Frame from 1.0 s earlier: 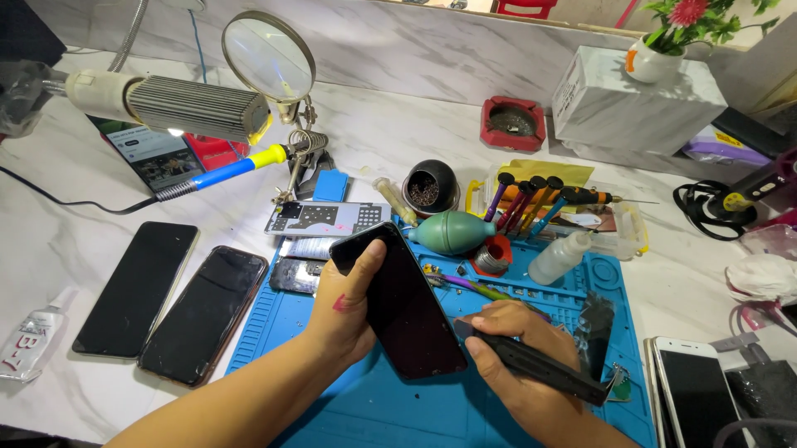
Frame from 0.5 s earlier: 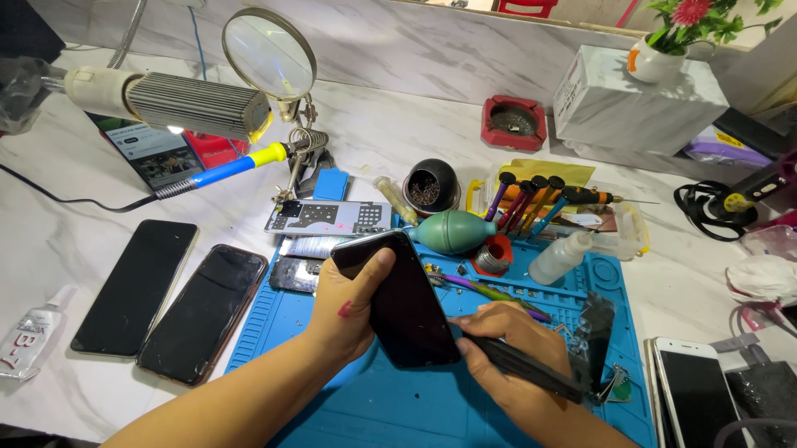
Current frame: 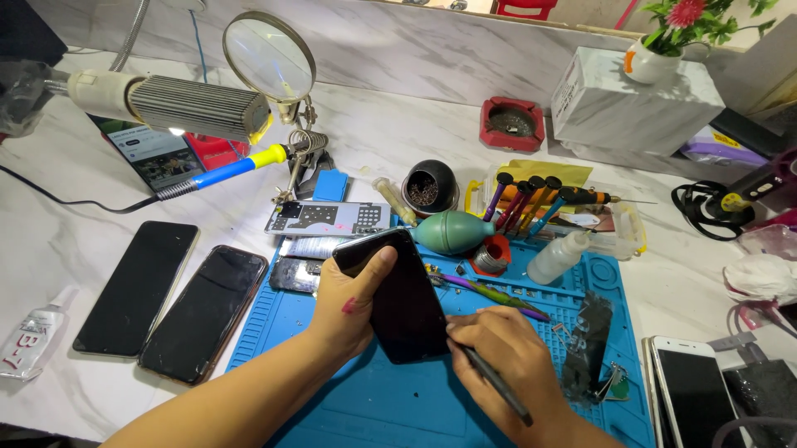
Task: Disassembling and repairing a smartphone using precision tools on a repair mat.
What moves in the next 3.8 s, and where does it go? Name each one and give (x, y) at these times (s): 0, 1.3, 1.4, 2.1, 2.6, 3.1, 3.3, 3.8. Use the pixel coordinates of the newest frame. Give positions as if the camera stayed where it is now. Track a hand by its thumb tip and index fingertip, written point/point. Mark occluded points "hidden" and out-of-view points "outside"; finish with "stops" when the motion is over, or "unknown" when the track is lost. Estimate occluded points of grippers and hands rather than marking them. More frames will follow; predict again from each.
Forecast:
black smartphone: (397, 297) (397, 287) (419, 283) (392, 281) (389, 282) (388, 288) (385, 285) (386, 282)
black-handled pry knife: (491, 378) (531, 364) (551, 368) (549, 363) (503, 392) (479, 395) (475, 389) (467, 390)
left hand: (393, 250)/(387, 263) (378, 239)/(360, 215) (399, 250)/(357, 211) (417, 277)/(333, 202) (419, 277)/(336, 207) (420, 280)/(341, 226) (420, 280)/(341, 228) (422, 284)/(329, 218)
right hand: (451, 348)/(450, 341) (463, 337)/(480, 321) (482, 324)/(503, 315) (481, 340)/(485, 330) (453, 356)/(455, 350) (448, 355)/(442, 344) (446, 356)/(442, 348) (447, 352)/(438, 340)

